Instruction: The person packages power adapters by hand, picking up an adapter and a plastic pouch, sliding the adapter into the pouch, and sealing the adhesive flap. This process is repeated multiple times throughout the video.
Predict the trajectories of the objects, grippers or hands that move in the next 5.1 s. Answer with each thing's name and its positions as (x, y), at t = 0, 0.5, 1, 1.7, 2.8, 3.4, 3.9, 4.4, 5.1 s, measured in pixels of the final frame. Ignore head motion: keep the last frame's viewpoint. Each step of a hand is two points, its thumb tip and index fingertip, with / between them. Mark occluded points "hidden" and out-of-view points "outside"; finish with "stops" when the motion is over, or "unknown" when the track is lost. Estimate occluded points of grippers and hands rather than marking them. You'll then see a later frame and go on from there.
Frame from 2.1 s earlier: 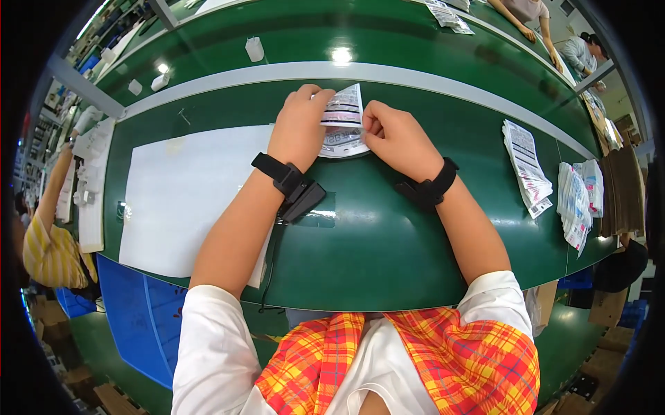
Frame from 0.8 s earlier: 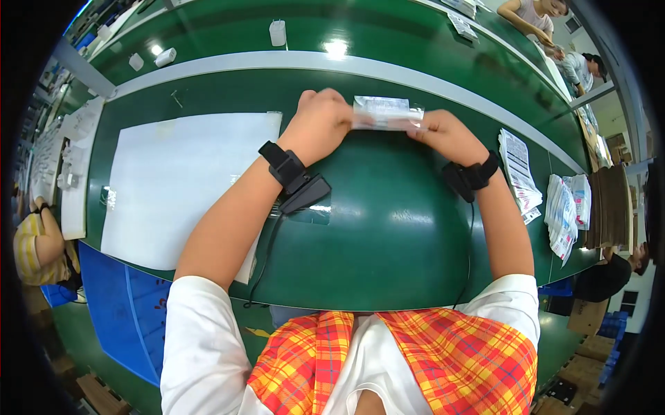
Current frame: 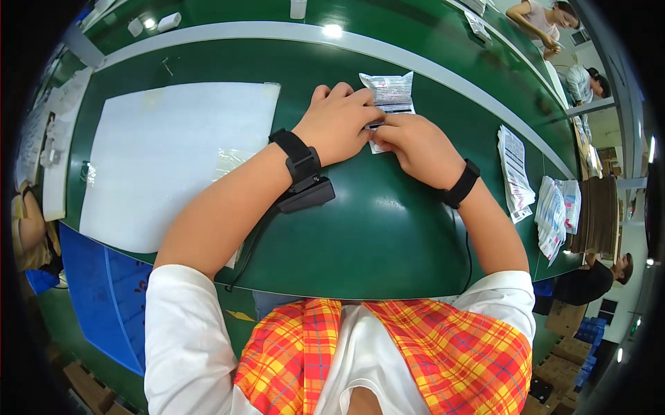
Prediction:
printed plastic pouch: (390, 109) (410, 127) (421, 131) (385, 90) (487, 33) stops
printed plastic pouch: (514, 169) (514, 169) (514, 169) (514, 169) (480, 125) (374, 116) (364, 118) (358, 111) (344, 95)
white power adapter: (298, 8) (298, 8) (298, 8) (298, 8) (298, 8) (298, 8) (298, 8) (376, 13) (377, 125)
left hand: (366, 132)/(378, 119) (360, 140)/(374, 122) (358, 137)/(366, 117) (364, 142)/(369, 107) (357, 125)/(362, 94) (364, 118)/(365, 100) (350, 130)/(361, 106) (352, 123)/(360, 101) (354, 106)/(356, 91)
right hand: (386, 144)/(382, 142) (547, 263)/(547, 260) (543, 228)/(554, 214) (409, 115)/(411, 110) (484, 143)/(481, 130) (379, 170)/(368, 157) (397, 51)/(399, 40) (397, 17)/(393, 16) (380, 140)/(379, 97)

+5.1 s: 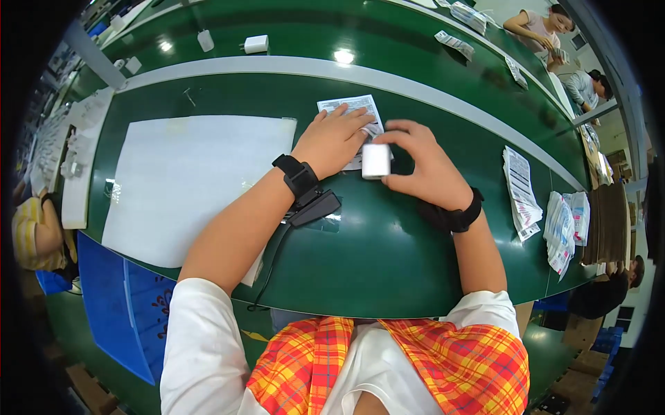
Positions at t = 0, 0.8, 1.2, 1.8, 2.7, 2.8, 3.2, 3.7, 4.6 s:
printed plastic pouch: (353, 127) (373, 126) (401, 111) (407, 107) (386, 143) (387, 144) (390, 152) (397, 149) (435, 29)
left hand: (363, 136)/(364, 121) (350, 127)/(360, 98) (362, 108)/(363, 104) (362, 106)/(367, 106) (366, 158)/(378, 148) (364, 158)/(378, 147) (365, 164)/(375, 147) (368, 164)/(376, 144) (367, 158)/(368, 123)
right hand: (387, 168)/(385, 128) (378, 146)/(383, 134) (419, 110)/(412, 100) (412, 117)/(401, 120) (383, 174)/(381, 169) (381, 174)/(379, 170) (523, 236)/(523, 231) (545, 296)/(548, 290) (473, 77)/(471, 74)

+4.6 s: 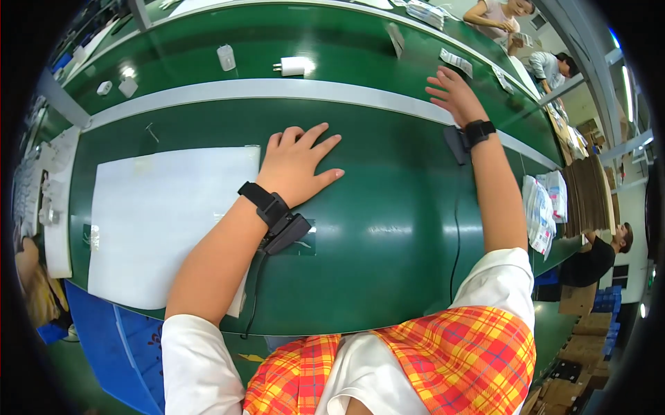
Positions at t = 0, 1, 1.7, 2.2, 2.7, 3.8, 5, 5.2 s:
printed plastic pouch: (396, 39) (432, 32) stops
printed plastic pouch: hidden (492, 178) (349, 161) (353, 160) (335, 152) (323, 166) (326, 148) (333, 145)
white power adapter: (293, 66) (293, 66) (293, 66) (293, 66) (341, 68) (354, 154) hidden hidden
left hand: (336, 174)/(334, 138) (335, 168)/(334, 135) (340, 142)/(342, 133) (342, 185)/(339, 142) (323, 168)/(328, 148) (321, 170)/(330, 146) (310, 143)/(324, 116) (319, 134)/(323, 109)
right hand: (437, 77)/(434, 74) (487, 177)/(490, 171) (352, 177)/(349, 167) (384, 237)/(369, 219) (341, 69)/(340, 53) (341, 172)/(349, 134) (345, 170)/(353, 161) (353, 160)/(364, 148)

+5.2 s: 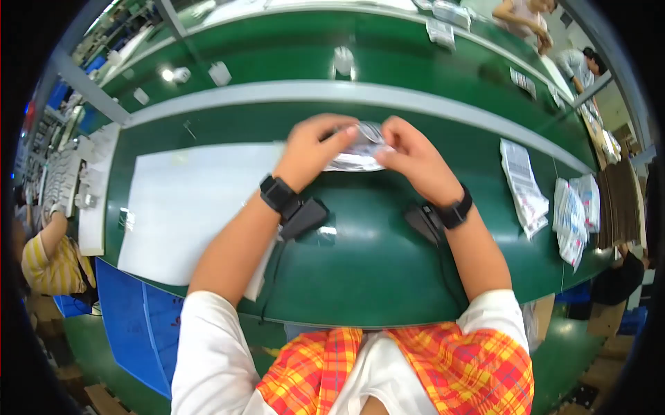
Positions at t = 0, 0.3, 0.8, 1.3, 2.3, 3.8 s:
printed plastic pouch: (356, 147) (369, 130) (384, 127) (387, 154) (390, 150) (360, 33)
left hand: (344, 137)/(348, 113) (357, 140)/(357, 130) (356, 125)/(364, 135) (364, 167)/(371, 164) (367, 177)/(379, 162) (368, 172)/(360, 135)
right hand: (374, 161)/(385, 150) (407, 134)/(402, 118) (398, 135)/(388, 142) (407, 176)/(399, 167) (397, 196)/(394, 197) (380, 50)/(387, 61)

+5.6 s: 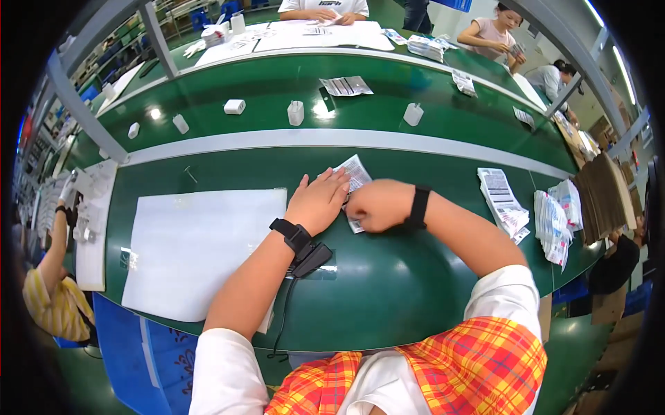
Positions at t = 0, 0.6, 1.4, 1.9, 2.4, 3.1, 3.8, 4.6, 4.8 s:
printed plastic pouch: (354, 189) (351, 195) (345, 204) (340, 190) (343, 205) (358, 203) (368, 188) (384, 196) (385, 201)
white power adapter: (412, 114) (421, 110) (346, 174) (362, 216) (374, 210) hidden hidden hidden hidden
left hand: (349, 192)/(346, 178) (346, 205)/(352, 187) (336, 211)/(342, 198) (342, 198)/(345, 182) (358, 205)/(342, 185) (352, 189)/(348, 178) (370, 191)/(361, 184) (365, 221)/(373, 213) (367, 222)/(376, 212)
right hand: (368, 225)/(368, 218) (419, 105)/(431, 95) (340, 194)/(349, 159) (363, 229)/(368, 200) (365, 229)/(369, 203) (378, 207)/(381, 202) (381, 187)/(377, 202) (391, 227)/(383, 222) (385, 231)/(380, 227)

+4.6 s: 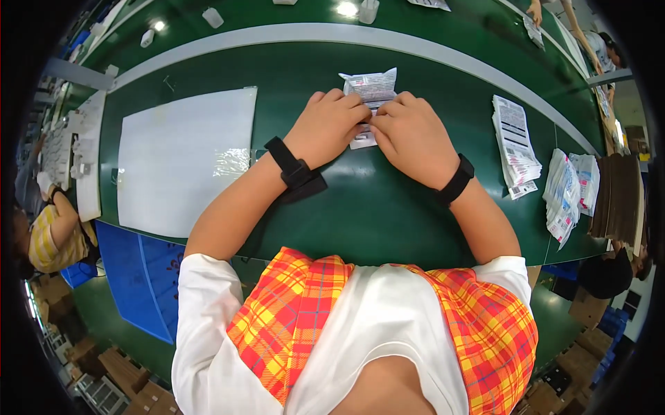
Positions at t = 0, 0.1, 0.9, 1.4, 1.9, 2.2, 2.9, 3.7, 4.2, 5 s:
printed plastic pouch: (370, 104) (370, 109) (384, 137) (373, 117) (374, 103) (490, 30) (544, 78) (544, 78) (544, 78) hidden
printed plastic pouch: (515, 142) (515, 142) (515, 142) (515, 142) (515, 142) (515, 142) (392, 112) (373, 121) (363, 124) (355, 113)
white power adapter: (368, 10) (368, 10) (368, 10) (368, 10) (368, 10) (368, 10) (368, 10) (368, 10) (456, 36) (351, 145)
left hand: (354, 128)/(364, 120) (356, 129)/(368, 119) (351, 124)/(362, 116) (348, 129)/(358, 111) (346, 136)/(348, 111) (350, 132)/(353, 103) (339, 112)/(344, 92) (349, 134)/(358, 105) (343, 140)/(349, 108) (332, 108)/(340, 96)
right hand: (381, 139)/(372, 132) (373, 142)/(369, 137) (447, 174)/(444, 156) (568, 256)/(576, 246) (395, 106)/(401, 89) (507, 67)/(510, 62) (426, 141)/(421, 130) (389, 181)/(376, 175) (443, 33)/(451, 21) (357, 145)/(345, 105)

